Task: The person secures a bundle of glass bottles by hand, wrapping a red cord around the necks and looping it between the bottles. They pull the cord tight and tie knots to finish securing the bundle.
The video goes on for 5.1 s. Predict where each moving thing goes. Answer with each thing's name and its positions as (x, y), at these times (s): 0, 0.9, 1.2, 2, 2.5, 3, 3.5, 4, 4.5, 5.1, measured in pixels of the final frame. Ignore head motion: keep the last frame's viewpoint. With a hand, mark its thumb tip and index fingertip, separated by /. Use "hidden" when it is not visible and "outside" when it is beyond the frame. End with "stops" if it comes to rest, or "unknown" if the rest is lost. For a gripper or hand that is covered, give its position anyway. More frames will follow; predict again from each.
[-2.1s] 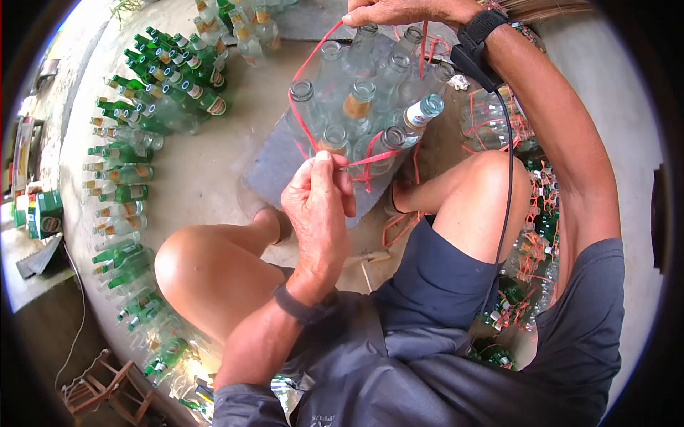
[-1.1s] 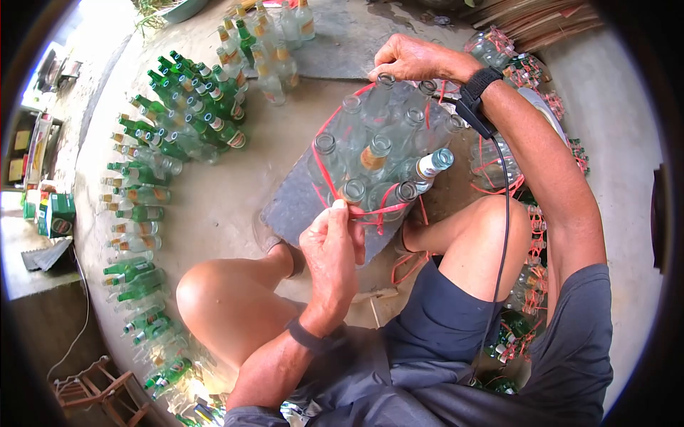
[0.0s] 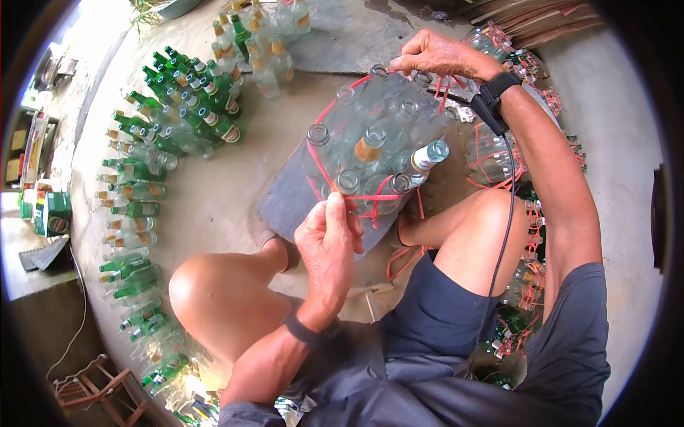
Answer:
red plastic cord: (325, 176) (361, 194) (365, 192) (362, 188) (364, 188) (366, 187) (367, 185) stops
left hand: (335, 192)/(356, 205) (389, 217)/(373, 193) (383, 211)/(368, 195) (396, 197)/(375, 173) stops
right hand: (393, 68)/(414, 77) (431, 91)/(427, 94) (435, 86)/(426, 93) (441, 91)/(426, 91) (442, 96)/(428, 89) (452, 129)/(435, 94) (448, 135)/(445, 105) (451, 134)/(448, 114) (447, 135)/(461, 131) (449, 137)/(461, 139)

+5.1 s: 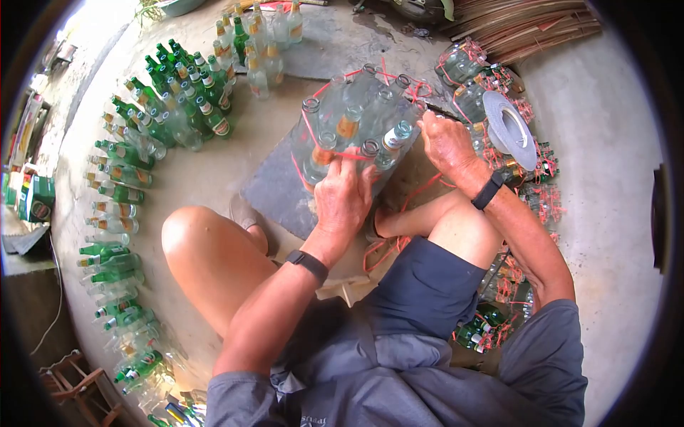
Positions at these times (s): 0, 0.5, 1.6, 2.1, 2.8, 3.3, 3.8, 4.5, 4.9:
red plastic cord: (347, 157) (348, 155) (349, 156) (340, 153) (333, 152) (343, 154) (350, 153) stops
left hand: (369, 168)/(354, 146) (368, 170)/(353, 146) (368, 171)/(354, 147) (365, 175)/(360, 154) (365, 173)/(356, 166) (372, 170)/(356, 158) (373, 171)/(358, 152) stops
right hand: (418, 124)/(429, 125) (411, 152)/(416, 153) (383, 193)/(384, 188) (367, 178)/(375, 170) (359, 162)/(371, 154) (354, 147)/(365, 134) (362, 143)/(365, 136) (368, 139)/(372, 129) (381, 135)/(388, 131)

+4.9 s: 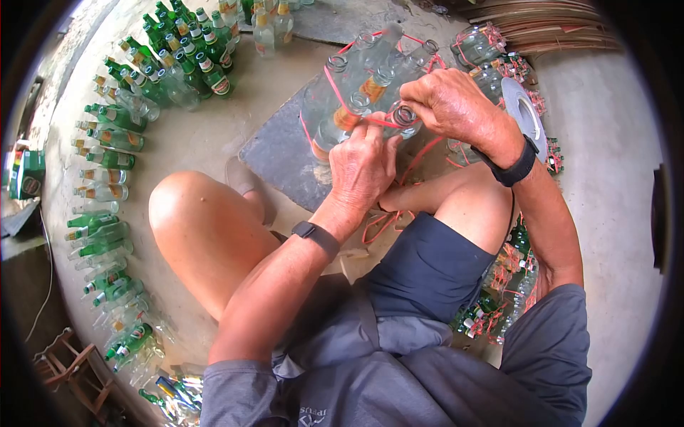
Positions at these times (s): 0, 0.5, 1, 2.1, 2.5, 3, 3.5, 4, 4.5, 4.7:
left hand: (395, 141)/(381, 115) (396, 141)/(383, 116) (395, 141)/(384, 118) (388, 146)/(377, 132) (405, 144)/(397, 156) (400, 140)/(400, 153) (375, 137)/(370, 142) (368, 129)/(353, 138) (366, 125)/(348, 139) (362, 125)/(348, 139)
right hand: (409, 104)/(417, 100) (422, 120)/(426, 120) (432, 146)/(418, 116) (400, 154)/(406, 159) (402, 163)/(409, 165) (397, 175)/(397, 179) (420, 163)/(418, 154) (390, 111)/(377, 105) (377, 115)/(376, 113) (377, 111)/(366, 108)

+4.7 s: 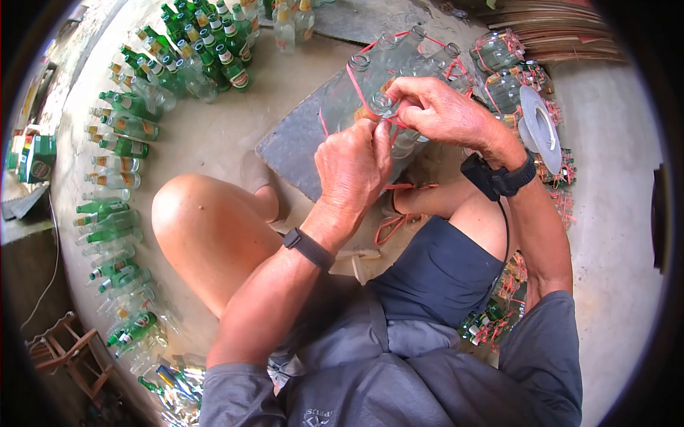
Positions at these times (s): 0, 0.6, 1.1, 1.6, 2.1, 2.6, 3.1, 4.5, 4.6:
red plastic cord: (392, 122) (393, 121) (398, 123) (402, 122) (403, 123) (406, 121) (402, 116) stops
left hand: (386, 126)/(371, 140) (391, 127)/(381, 138) (391, 128)/(385, 133) (391, 126)/(385, 135) (396, 129)/(390, 135) (397, 127)/(392, 134) (396, 124)/(390, 135) (393, 126)/(389, 135) (386, 128)/(384, 139)
right hand: (401, 113)/(389, 110) (406, 113)/(398, 104) (421, 118)/(426, 113) (437, 98)/(431, 92) (425, 122)/(434, 110) (436, 83)/(445, 70) (412, 68)/(415, 59) (410, 68)/(404, 75) (412, 68)/(403, 75)

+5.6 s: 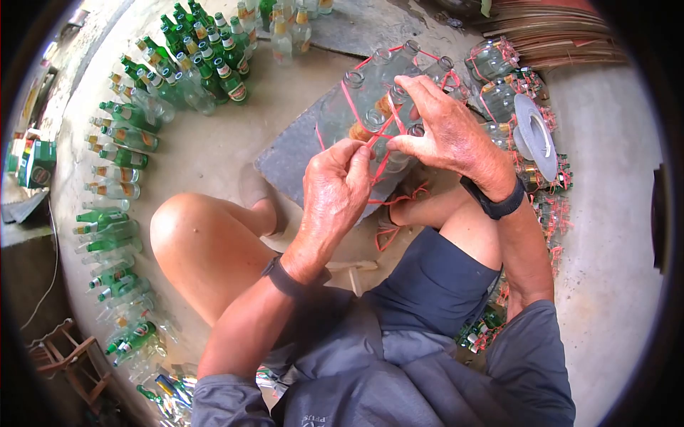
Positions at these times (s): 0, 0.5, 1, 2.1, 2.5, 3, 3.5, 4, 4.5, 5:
red plastic cord: (383, 133) (382, 134) (382, 134) (386, 133) (386, 134) (396, 129) (394, 126) (387, 129) (388, 132) (394, 132)
left hand: (365, 148)/(368, 156) (366, 149)/(369, 162) (370, 146)/(373, 146) (371, 151)/(373, 158) (369, 154)/(372, 158) (386, 134)/(385, 138) (382, 100)/(379, 103) (358, 111)/(356, 111) (358, 114)/(355, 113) (348, 121)/(343, 122)
right hand: (395, 143)/(397, 75) (399, 142)/(399, 79) (402, 136)/(403, 83) (402, 134)/(404, 81) (403, 133)/(404, 85) (403, 138)/(403, 89) (404, 141)/(404, 91) (407, 139)/(403, 91) (407, 139)/(403, 92) (415, 136)/(410, 93)

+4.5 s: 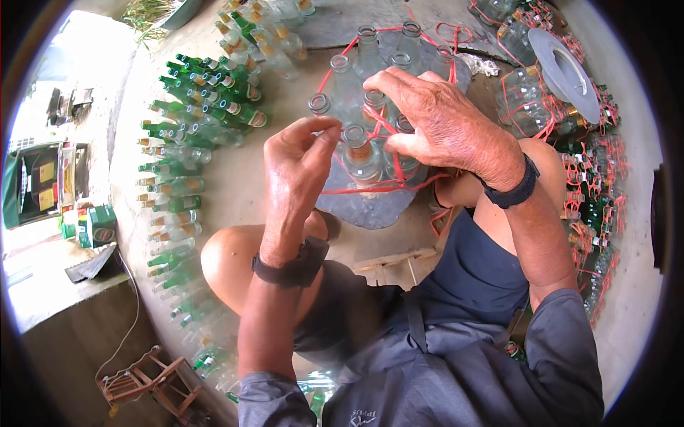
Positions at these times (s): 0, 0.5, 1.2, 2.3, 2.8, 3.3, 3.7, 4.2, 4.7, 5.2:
red plastic cord: (374, 136) (378, 134) (356, 137) (361, 137) (355, 132) (351, 130) (350, 125) (355, 126) (360, 125) (361, 119)
left hand: (335, 129)/(337, 126) (328, 140)/(327, 141) (344, 145)/(348, 139) (351, 141)/(361, 142) (349, 136)/(358, 140) (348, 124)/(354, 148) (344, 128)/(349, 150) (351, 130)/(358, 139) (356, 127)/(363, 135) (350, 130)/(359, 133)
right hand: (399, 134)/(371, 88) (402, 131)/(378, 87) (407, 131)/(375, 88) (382, 112)/(368, 107) (371, 121)/(352, 126) (368, 118)/(356, 123) (374, 114)/(366, 112) (360, 119)/(356, 117) (366, 115)/(388, 86) (379, 97)/(401, 70)

